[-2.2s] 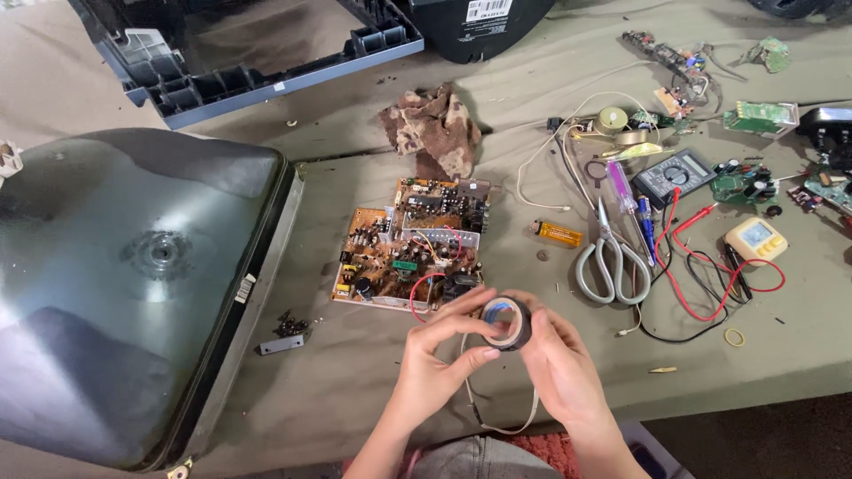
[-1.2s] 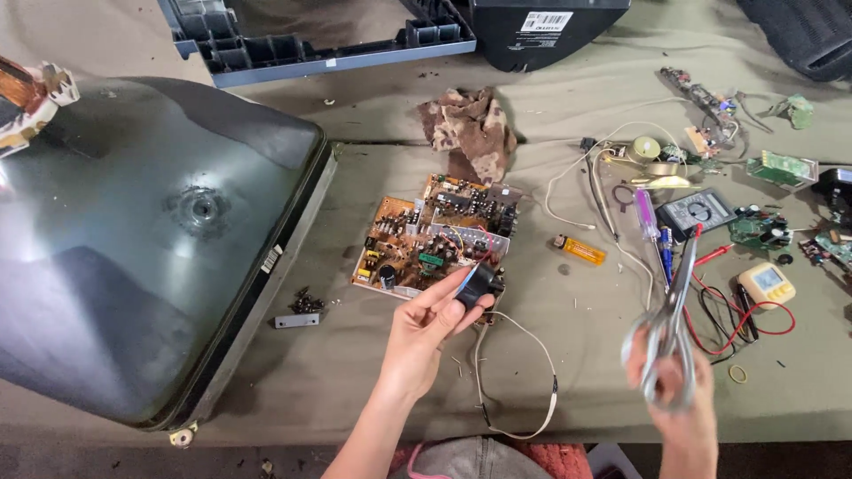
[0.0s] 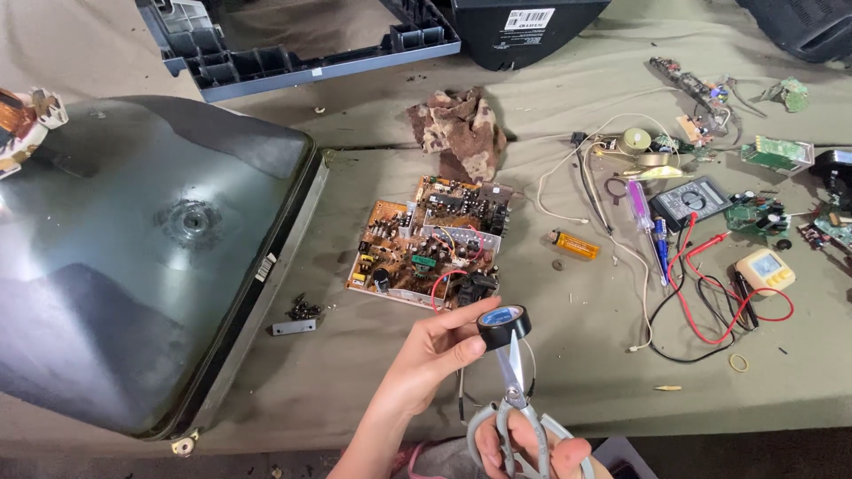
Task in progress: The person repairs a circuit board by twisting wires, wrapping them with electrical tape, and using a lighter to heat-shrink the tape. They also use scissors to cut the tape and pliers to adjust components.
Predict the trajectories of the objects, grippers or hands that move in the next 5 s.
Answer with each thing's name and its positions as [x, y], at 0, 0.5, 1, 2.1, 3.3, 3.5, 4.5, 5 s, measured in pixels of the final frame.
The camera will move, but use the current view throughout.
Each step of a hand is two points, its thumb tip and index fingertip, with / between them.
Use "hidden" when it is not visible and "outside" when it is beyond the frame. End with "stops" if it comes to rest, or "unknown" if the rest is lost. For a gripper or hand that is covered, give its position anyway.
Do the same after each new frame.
roll of black electrical tape: [503, 326] [501, 332] [446, 322] [609, 291] [630, 272] stops
gray-handled scissors: [518, 406] [517, 409] [673, 420] [591, 297] stops
small piece of black tape: hidden hidden hidden [508, 374] [519, 235] [484, 192] [455, 225] [451, 226]
left hand: [481, 346]/[496, 302] [478, 350]/[490, 334] [436, 337]/[446, 327] [503, 371]/[505, 333] [464, 261]/[468, 233] [464, 227]/[463, 208] [451, 235]/[453, 227] [450, 236]/[456, 228]
right hand: [581, 450]/[529, 454] [587, 447]/[532, 463] [639, 417]/[602, 425] [610, 315]/[617, 299] [530, 224]/[521, 232] [488, 194]/[487, 179] [462, 221]/[462, 189] [461, 220]/[459, 187]

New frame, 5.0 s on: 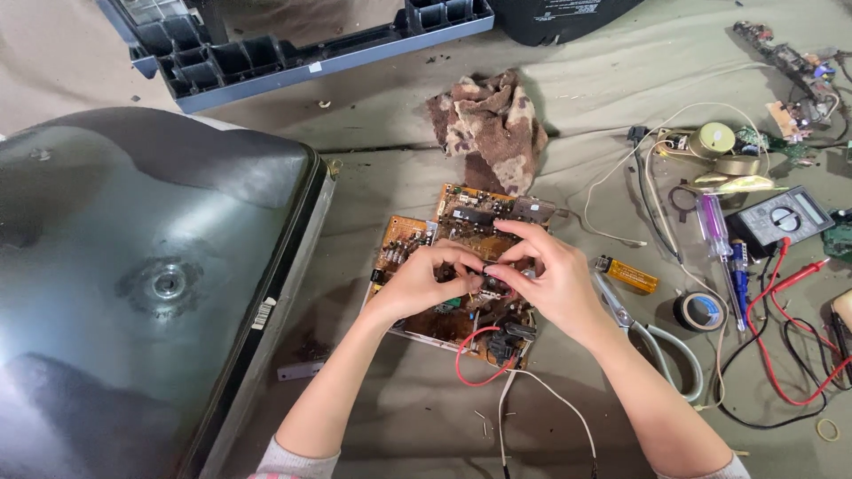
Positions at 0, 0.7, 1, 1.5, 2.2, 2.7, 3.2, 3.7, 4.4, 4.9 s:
right hand: [494, 268]/[493, 229] [486, 281]/[475, 241] [489, 310]/[481, 230] [496, 290]/[489, 263] [498, 282]/[496, 276] [494, 281]/[493, 276] [498, 282]/[495, 273] [489, 281]/[491, 271] stops

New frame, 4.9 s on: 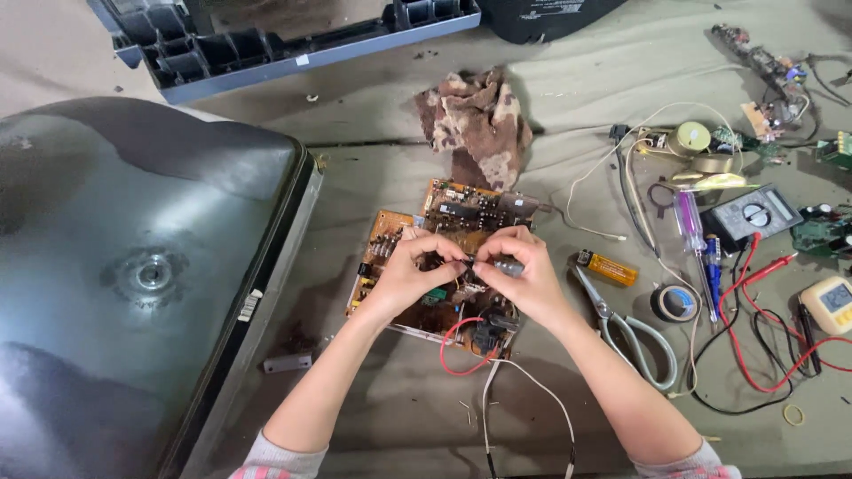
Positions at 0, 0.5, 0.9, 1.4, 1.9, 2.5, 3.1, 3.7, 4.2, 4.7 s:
left hand: [463, 266]/[463, 253] [464, 264]/[469, 252] [462, 259]/[468, 250] [462, 264]/[463, 254] [462, 262]/[461, 255] [463, 252]/[455, 274] [471, 268]/[471, 268] [463, 274]/[463, 271] [464, 271]/[465, 238] [463, 257]/[460, 219]

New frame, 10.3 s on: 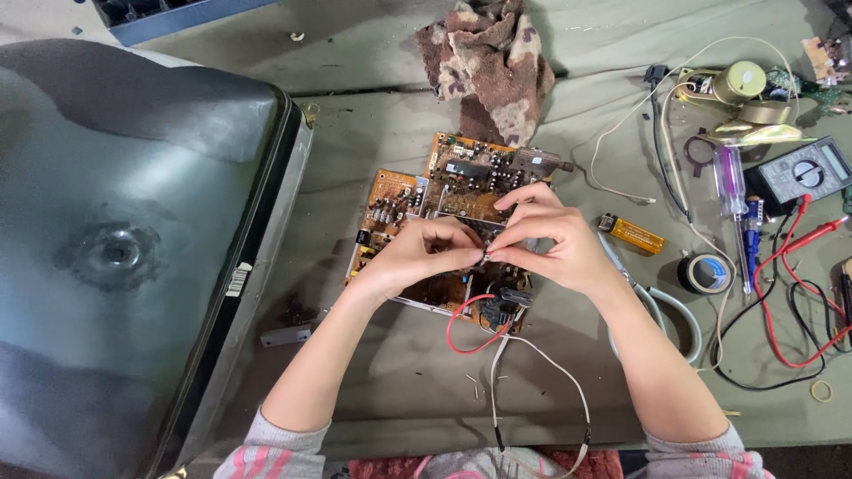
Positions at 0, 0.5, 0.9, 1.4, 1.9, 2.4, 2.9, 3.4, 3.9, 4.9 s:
small piece of black tape: [485, 253] [486, 243] [486, 239] [478, 242] [481, 236] [479, 232] [489, 238] [494, 240] [489, 257] [495, 256]
left hand: [480, 257]/[480, 260] [479, 252]/[478, 244] [478, 239]/[481, 227] [471, 237]/[468, 193] [477, 243]/[464, 187] [470, 229]/[453, 193] [482, 246]/[466, 183] [478, 250]/[476, 200] [475, 239]/[493, 261] [489, 260]/[486, 256]
right hand: [493, 254]/[490, 252] [494, 240]/[499, 245] [496, 240]/[498, 247] [487, 251]/[490, 250] [486, 245]/[489, 244] [487, 241]/[489, 239] [498, 237]/[499, 242] [508, 242]/[513, 252] [502, 266]/[499, 267] [503, 253]/[503, 256]

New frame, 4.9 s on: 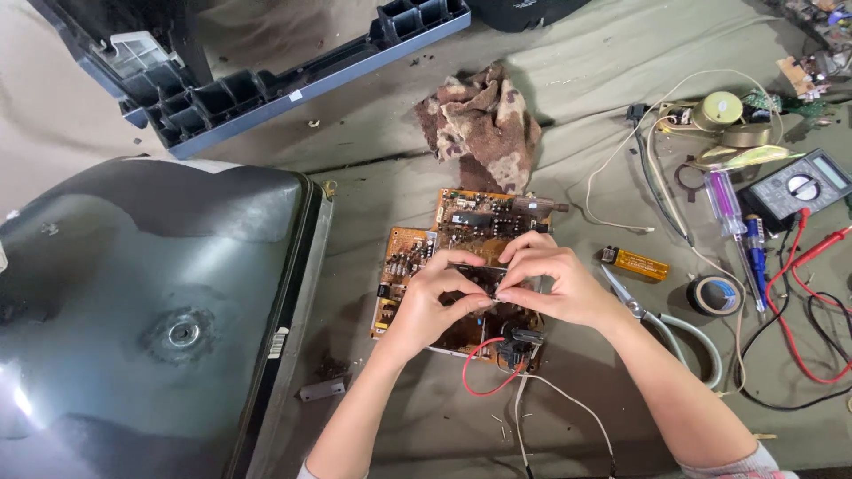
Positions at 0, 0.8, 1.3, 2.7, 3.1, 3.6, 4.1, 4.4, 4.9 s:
small piece of black tape: [493, 297] [486, 291] [480, 295] [479, 277] [477, 278] [477, 285] [467, 293] [472, 292] [466, 288]
orange lighter: [635, 263] [635, 263] [635, 263] [635, 263] [635, 263] [635, 263] [635, 263] [635, 263] [615, 260]
left hand: [488, 301]/[485, 298] [476, 297]/[468, 242] [466, 282]/[469, 247] [468, 291]/[469, 263] [466, 284]/[469, 277] [469, 292]/[475, 283] [461, 293]/[463, 284] [465, 292]/[468, 289] [463, 294]/[460, 282]
right hand: [499, 294]/[500, 297] [494, 294]/[491, 292] [489, 294]/[486, 292] [482, 284]/[483, 282] [478, 279]/[480, 268] [484, 278]/[490, 287] [610, 293]/[621, 256] [720, 343]/[729, 328] [624, 295]/[629, 268]

